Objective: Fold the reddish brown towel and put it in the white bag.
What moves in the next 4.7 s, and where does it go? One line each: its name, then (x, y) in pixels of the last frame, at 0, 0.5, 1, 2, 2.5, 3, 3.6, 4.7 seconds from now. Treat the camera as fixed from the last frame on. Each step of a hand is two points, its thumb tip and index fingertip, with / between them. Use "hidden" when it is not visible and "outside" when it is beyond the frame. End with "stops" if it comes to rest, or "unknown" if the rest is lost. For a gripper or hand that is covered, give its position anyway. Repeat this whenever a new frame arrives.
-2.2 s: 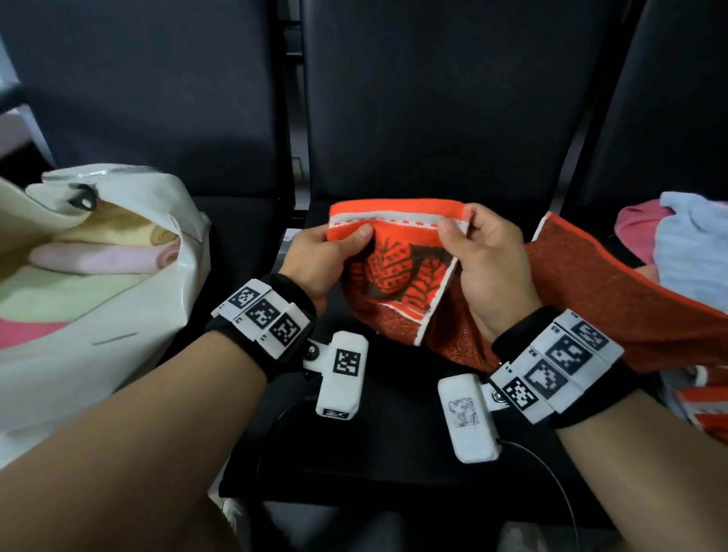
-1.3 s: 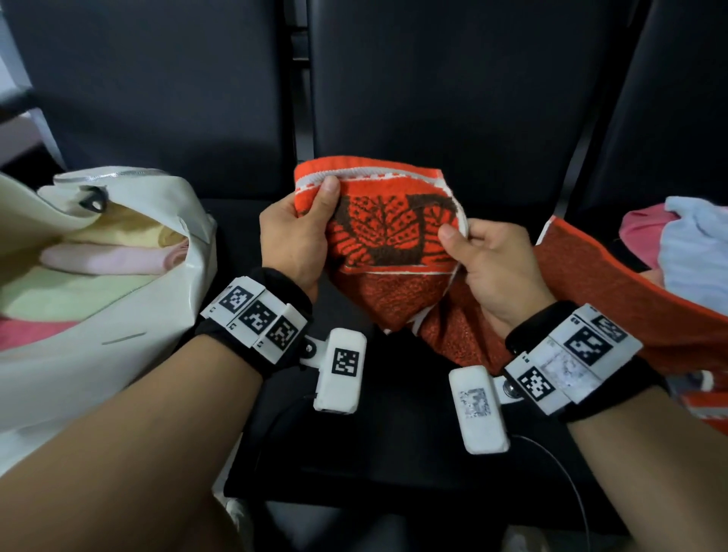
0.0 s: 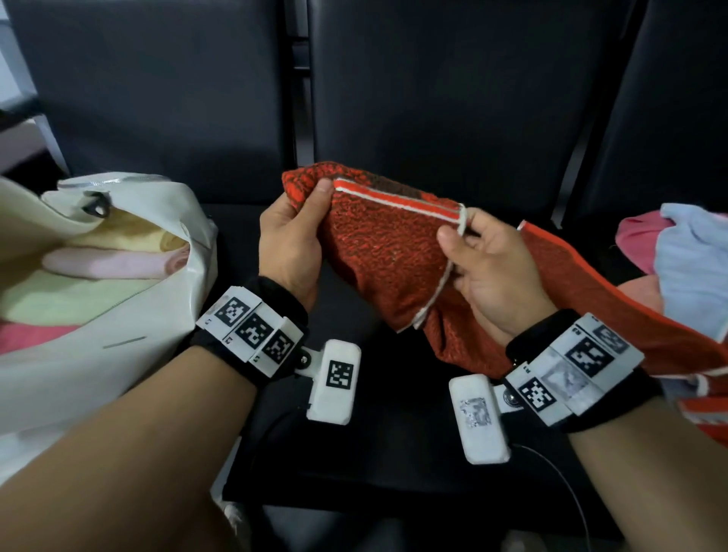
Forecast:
reddish brown towel: (404, 262) (418, 254) (401, 273) (432, 249) (407, 243) (420, 235) (424, 237) (413, 237)
left hand: (327, 188)/(341, 187) (340, 198)/(356, 198) (363, 218)/(363, 200) (360, 198)/(392, 226) (345, 195)/(361, 190) (352, 194)/(366, 190) (345, 205)/(354, 179) (382, 201)/(371, 177)
right hand: (438, 233)/(429, 224) (467, 211)/(455, 206) (404, 271)/(404, 249) (476, 202)/(459, 197) (427, 241)/(432, 225) (462, 199)/(455, 194) (459, 208)/(458, 192) (458, 206)/(448, 188)

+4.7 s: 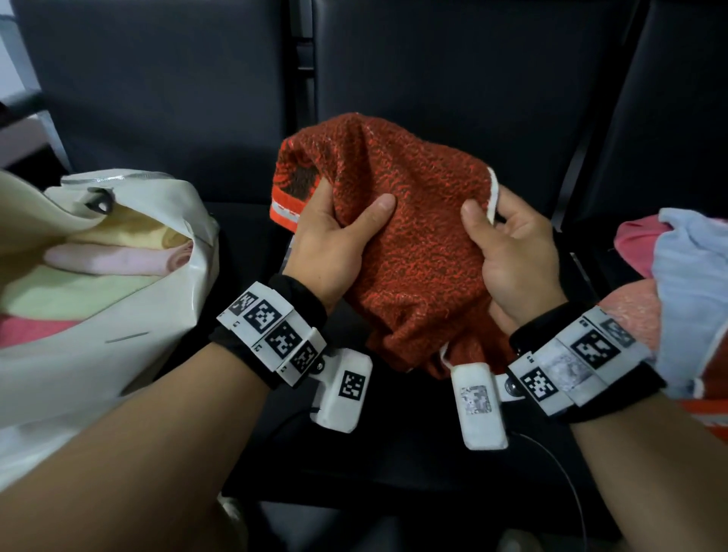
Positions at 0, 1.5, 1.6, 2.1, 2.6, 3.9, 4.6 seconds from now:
reddish brown towel: (415, 237) (414, 245) (409, 245) (406, 252) (418, 228) (422, 211) (409, 236)
left hand: (385, 201)/(374, 177) (361, 207)/(358, 172) (355, 200)/(360, 172) (381, 206)/(379, 192) (386, 220)/(390, 209) (389, 194)/(367, 150) (372, 197)/(317, 127)
right hand: (460, 207)/(450, 189) (475, 201)/(463, 194) (462, 203)/(451, 200) (436, 229)/(423, 211) (421, 243)/(431, 194) (485, 173)/(473, 160) (431, 240)/(448, 178)

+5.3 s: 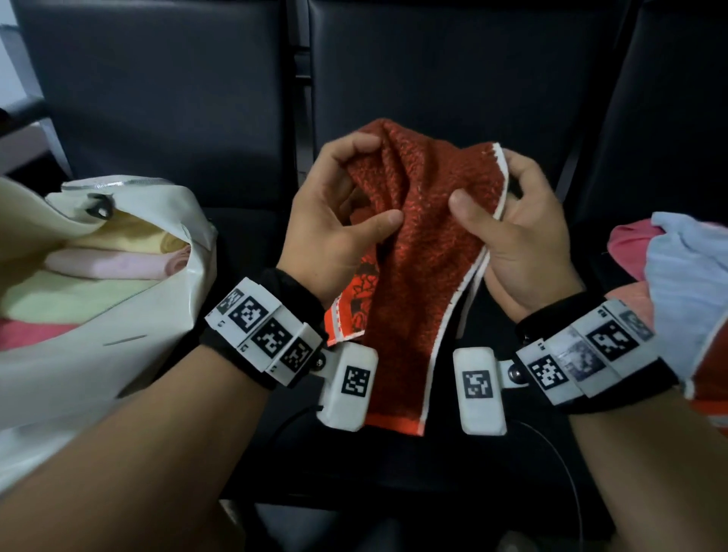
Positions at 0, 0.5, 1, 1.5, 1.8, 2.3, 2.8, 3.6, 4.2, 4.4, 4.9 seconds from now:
reddish brown towel: (419, 256) (418, 262) (424, 267) (429, 266) (430, 266) (433, 257) (425, 272) (429, 242) (436, 241) (438, 245) (439, 265)
left hand: (402, 223)/(379, 159) (356, 195)/(368, 170) (376, 191)/(362, 166) (352, 185)/(354, 152) (368, 183)/(374, 168) (361, 185)/(356, 154) (370, 192)/(361, 158) (399, 217)/(365, 130) (382, 189)/(349, 138) (378, 190)/(357, 134) (391, 197)/(389, 131)
right hand: (451, 197)/(476, 164) (477, 191)/(498, 161) (490, 180)/(501, 155) (502, 182)/(515, 159) (501, 182)/(510, 161) (511, 179)/(525, 149) (504, 185)/(509, 160) (477, 212)/(521, 137) (492, 203)/(527, 133) (493, 200)/(527, 132) (490, 239)/(505, 147)

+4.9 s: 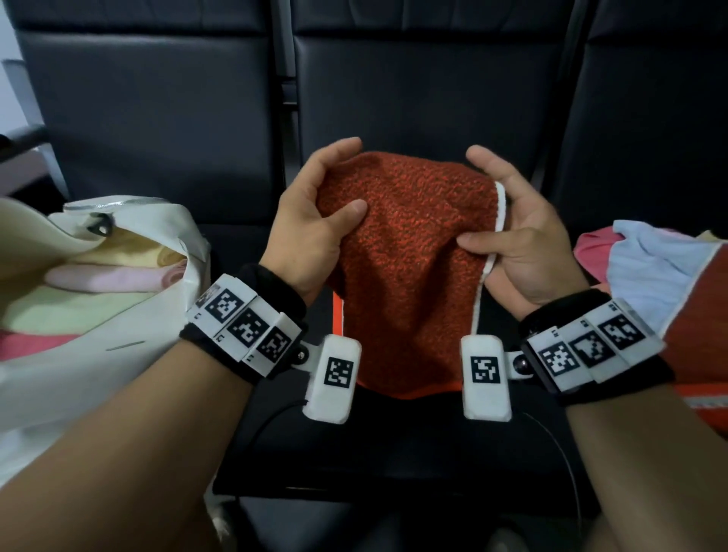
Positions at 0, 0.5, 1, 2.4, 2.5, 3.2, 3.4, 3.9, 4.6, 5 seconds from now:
reddish brown towel: (409, 267) (408, 282) (399, 186) (419, 194) (416, 191) (405, 203) (403, 203) (402, 218) (403, 195) (412, 209)
left hand: (365, 209)/(361, 153) (360, 220)/(359, 132) (345, 51)/outside (351, 106)/(341, 25) (351, 106)/(341, 29) (339, 102)/(330, 57) (335, 97)/(321, 61) (339, 95)/(338, 70) (349, 101)/(351, 106) (350, 150)/(354, 156)
right hand: (452, 244)/(462, 165) (451, 201)/(456, 156) (482, 70)/(490, 38) (500, 88)/(534, 29) (494, 92)/(534, 30) (480, 123)/(510, 65) (475, 127)/(501, 69) (469, 119)/(488, 99) (470, 109)/(473, 124) (463, 160)/(474, 172)

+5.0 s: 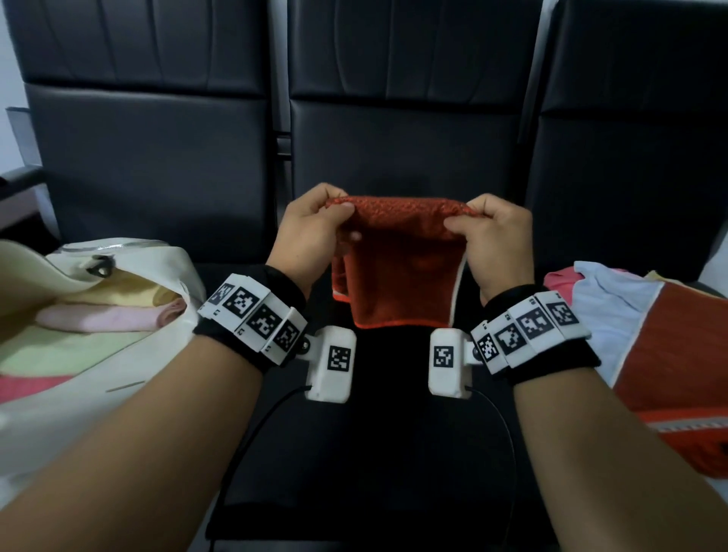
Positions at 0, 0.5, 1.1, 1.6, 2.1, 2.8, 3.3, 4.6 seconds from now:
reddish brown towel: (400, 259) (408, 289) (473, 336) (407, 349) (395, 348) (386, 342) (383, 343) (371, 345)
left hand: (347, 208)/(351, 215) (349, 199)/(357, 207) (384, 114)/(390, 126) (361, 220)/(367, 227) (382, 259)/(358, 249) (373, 378)/(362, 373) (351, 358)/(351, 369) (313, 385)/(331, 377)
right hand: (442, 219)/(452, 229) (466, 211)/(484, 221) (588, 161)/(628, 186) (470, 241)/(480, 246) (415, 284)/(420, 265) (366, 425)/(378, 395) (371, 395)/(381, 411) (345, 392)/(340, 397)

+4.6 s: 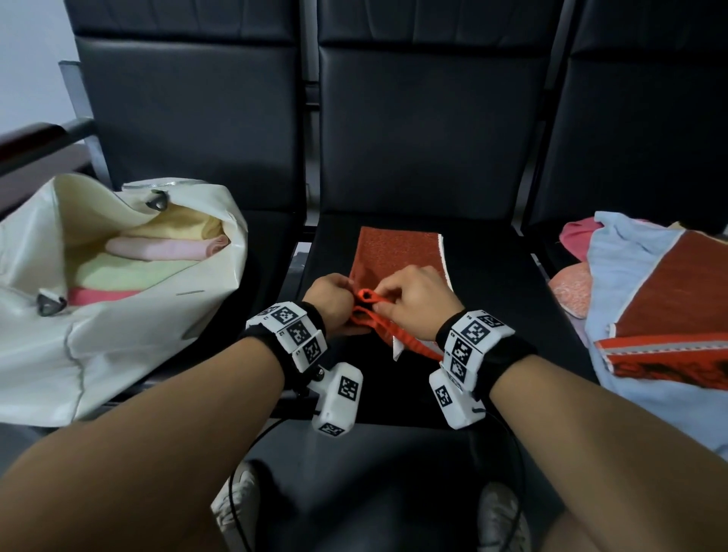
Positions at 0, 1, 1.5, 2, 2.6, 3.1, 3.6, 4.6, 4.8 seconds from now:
reddish brown towel: (396, 267) (392, 263) (395, 277) (393, 287) (392, 309) (399, 307) (391, 294) (383, 287) (381, 288)
left hand: (344, 301)/(361, 293) (368, 299)/(381, 281) (357, 266)/(364, 265) (357, 309)/(356, 300) (376, 348)/(369, 352) (365, 287)/(363, 295) (353, 248)/(353, 246) (350, 263)/(356, 258) (347, 262)/(355, 257)
right hand: (373, 302)/(369, 306) (380, 294)/(373, 293) (406, 308)/(402, 299) (405, 325)/(411, 319) (423, 363)/(427, 369) (437, 291)/(439, 290) (423, 258)/(425, 252) (412, 271)/(408, 268) (407, 266)/(404, 271)

